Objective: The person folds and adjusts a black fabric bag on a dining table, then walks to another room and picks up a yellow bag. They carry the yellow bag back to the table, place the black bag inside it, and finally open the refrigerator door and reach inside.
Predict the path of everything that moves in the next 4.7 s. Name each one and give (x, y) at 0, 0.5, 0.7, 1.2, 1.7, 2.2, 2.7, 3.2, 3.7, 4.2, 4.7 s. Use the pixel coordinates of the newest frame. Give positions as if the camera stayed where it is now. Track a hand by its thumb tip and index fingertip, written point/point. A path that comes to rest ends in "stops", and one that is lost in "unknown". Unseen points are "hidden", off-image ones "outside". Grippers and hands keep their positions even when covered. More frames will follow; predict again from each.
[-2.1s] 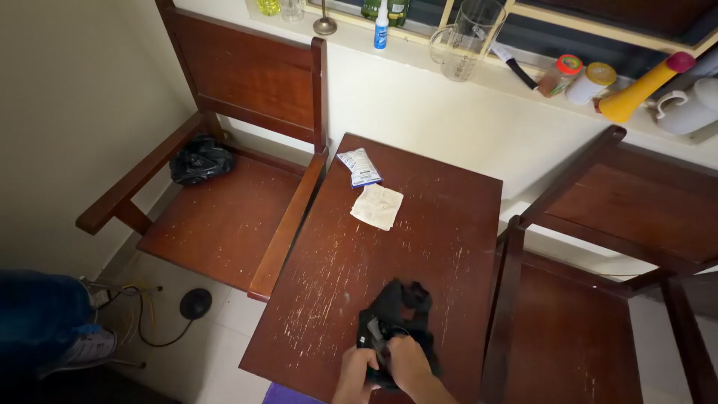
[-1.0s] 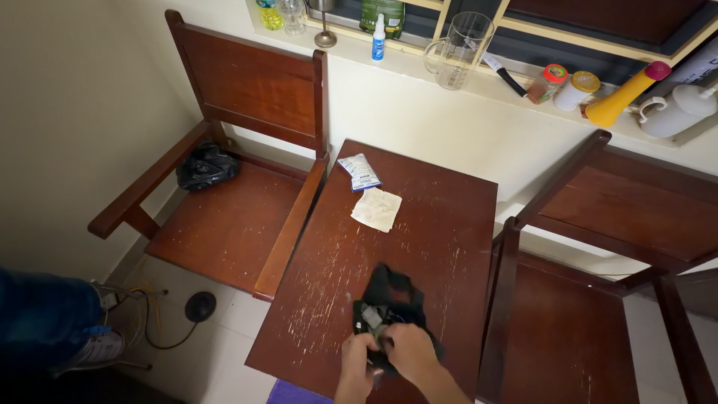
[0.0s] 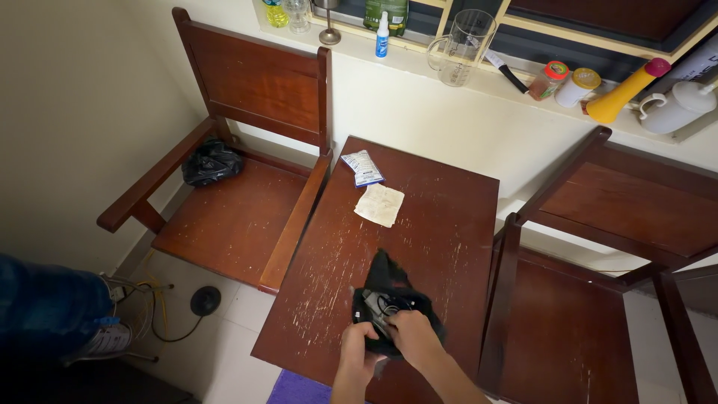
black fabric waist bag: (390, 312) (385, 314) (385, 314) (382, 316) (388, 317) (385, 321) (393, 312) (391, 315) (397, 309) (395, 313) (392, 351)
left hand: (372, 331)/(376, 322) (370, 327)/(374, 319) (378, 320)/(381, 315) (379, 325)/(383, 320) (376, 318)/(380, 311) (366, 328)/(352, 325) (374, 317)/(364, 316) (380, 322)/(364, 323) (374, 316)/(363, 313) (364, 316)/(358, 313) (358, 322)/(350, 315)
right hand: (390, 328)/(386, 321) (405, 298)/(402, 290) (395, 307)/(395, 301) (388, 332)/(379, 326) (400, 310)/(396, 304) (405, 314)/(397, 304) (402, 306)/(398, 295) (399, 313)/(403, 297) (419, 310)/(426, 288) (431, 310)/(428, 297) (415, 323)/(404, 314)

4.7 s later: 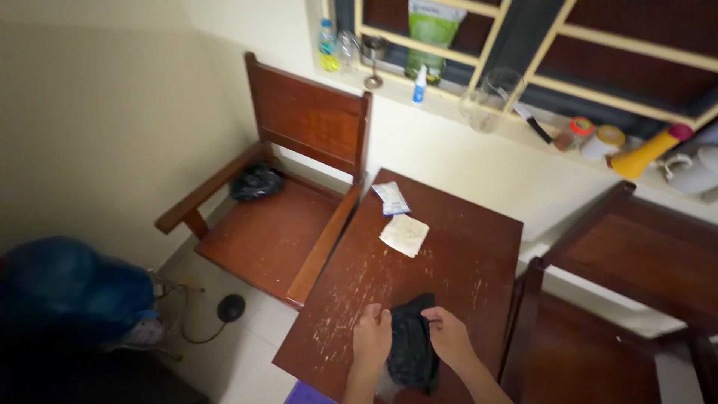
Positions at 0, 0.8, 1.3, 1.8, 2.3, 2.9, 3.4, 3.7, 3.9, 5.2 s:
left hand: (385, 311)/(378, 306) (335, 321)/(330, 318) (245, 324)/(243, 320) (64, 336)/(66, 338) outside outside outside outside outside outside
right hand: (435, 323)/(426, 314) (366, 331)/(355, 333) (273, 326)/(264, 323) (66, 344)/(60, 341) outside outside outside outside outside outside

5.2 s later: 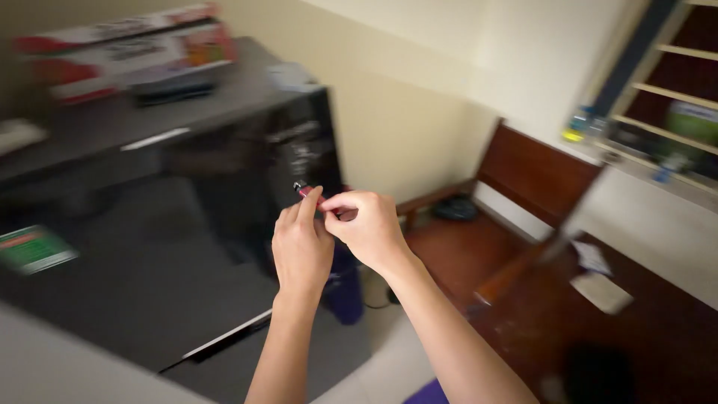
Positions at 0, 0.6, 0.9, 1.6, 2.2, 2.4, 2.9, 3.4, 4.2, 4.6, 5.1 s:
black fabric waist bag: (597, 376) (597, 376) (597, 376) (597, 376) (594, 274) (578, 275) (583, 271) (590, 278) (591, 287) (594, 282) (592, 281)
small red lighter: (313, 196) (563, 267) (610, 292) (644, 270) (638, 276) (622, 285) (613, 285) (630, 275) stops
left hand: (317, 216)/(318, 189) (526, 281)/(541, 264) (569, 308)/(583, 294) (608, 276)/(610, 252) (598, 280)/(588, 276) (595, 293)/(568, 270) (598, 287)/(571, 263) (584, 274)/(578, 266) (576, 277)/(568, 278) (594, 279)/(582, 284) (581, 278)/(575, 285)
right hand: (328, 214)/(323, 204) (530, 280)/(543, 274) (574, 306)/(587, 303) (620, 288)/(629, 282) (621, 291)/(624, 290) (608, 299)/(608, 300) (596, 300)/(595, 301) (612, 286)/(609, 288) (605, 283)/(608, 288) (604, 281)/(611, 287) (605, 285)/(607, 292)

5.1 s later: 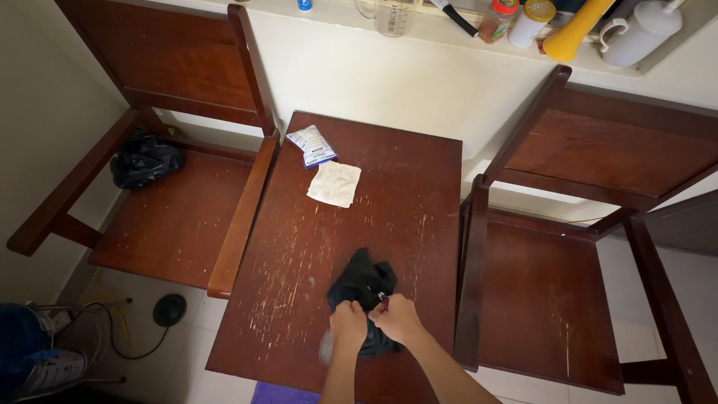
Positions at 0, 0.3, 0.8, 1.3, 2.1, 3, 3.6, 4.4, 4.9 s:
black fabric waist bag: (365, 303) (366, 301) (374, 302) (375, 302) (368, 310) (388, 311) (389, 312) (387, 308) (385, 300)
small red lighter: (385, 302) (393, 309) (409, 331) (410, 330) (370, 309) hidden hidden hidden hidden
left hand: (354, 302)/(355, 310) (354, 304)/(352, 307) (355, 301)/(356, 309) (354, 306)/(356, 314) (352, 326)/(356, 330) (357, 348)/(361, 343) (358, 347)/(363, 341) (362, 335)/(363, 336) (382, 322)/(382, 321)
right hand: (372, 316)/(378, 321) (378, 321)/(381, 326) (395, 340)/(406, 341) (393, 342)/(400, 347) (366, 315)/(368, 312) (369, 336)/(367, 329) (375, 334)/(375, 336) (385, 327)/(383, 321) (402, 324)/(403, 304)

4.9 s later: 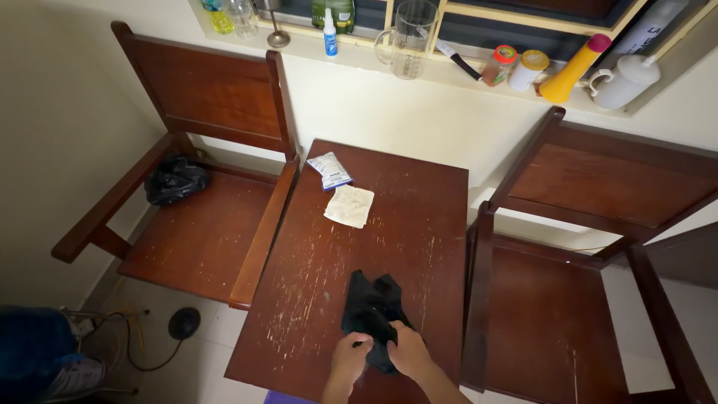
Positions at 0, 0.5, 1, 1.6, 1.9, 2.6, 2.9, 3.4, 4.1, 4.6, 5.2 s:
black fabric waist bag: (376, 321) (369, 317) (365, 332) stops
small white and blue spray bottle: (330, 36) (330, 36) (330, 36) (330, 36) (330, 36) (330, 36) (330, 36) (330, 36) (319, 3) (320, 41) (345, 104)
left hand: (370, 342)/(370, 340) (374, 322)/(375, 321) (365, 338)/(354, 330) (354, 306)/(345, 294) (353, 275)/(343, 263) (332, 192)/(323, 181) (330, 169)/(321, 161) (329, 145)/(320, 137) (329, 144)/(321, 140) (331, 161)/(321, 154) (338, 193)/(326, 182)
right hand: (389, 342)/(390, 322) (390, 336)/(387, 322) (379, 343)/(379, 324) (377, 315)/(378, 297) (374, 282)/(375, 265) (340, 198)/(345, 186) (339, 175)/(343, 165) (340, 127)/(355, 118) (342, 101)/(354, 94) (339, 140)/(351, 134) (348, 180)/(359, 169)

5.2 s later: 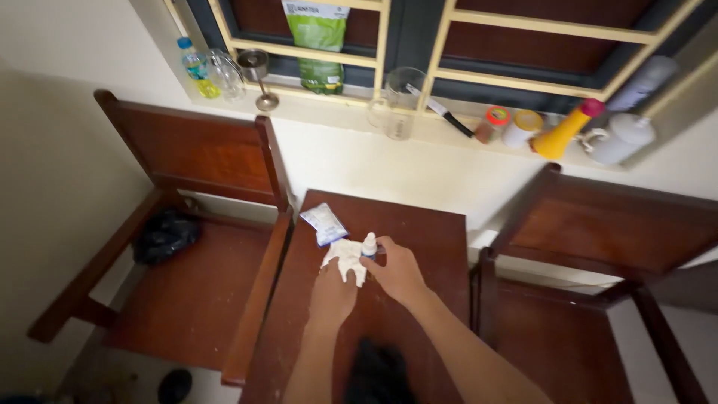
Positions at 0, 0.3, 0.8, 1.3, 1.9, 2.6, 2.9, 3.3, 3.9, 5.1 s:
black fabric waist bag: (377, 376) (377, 376) (388, 390) (375, 354) (379, 366) (392, 359) (398, 359) (401, 372) (384, 346) (393, 346)
small white and blue spray bottle: (369, 246) (394, 296) (398, 342) (399, 334) (390, 357) (382, 378) (381, 385) (381, 388) (377, 375) hidden
left hand: (351, 270)/(336, 256) (364, 307)/(347, 291) (370, 355)/(350, 349) (382, 359)/(334, 362) (368, 382)/(342, 371) (373, 387)/(369, 365) (374, 397)/(370, 373) (372, 397)/(363, 374) (369, 384)/(363, 363) (399, 373)/(375, 335)
right hand: (363, 260)/(372, 244) (381, 301)/(391, 282) (386, 344)/(394, 324) (391, 343)/(397, 323) (385, 366)/(388, 347) (387, 392)/(391, 382) (396, 395)/(393, 388) (394, 398)/(393, 387) (432, 357)/(432, 351) (435, 371)/(435, 373)

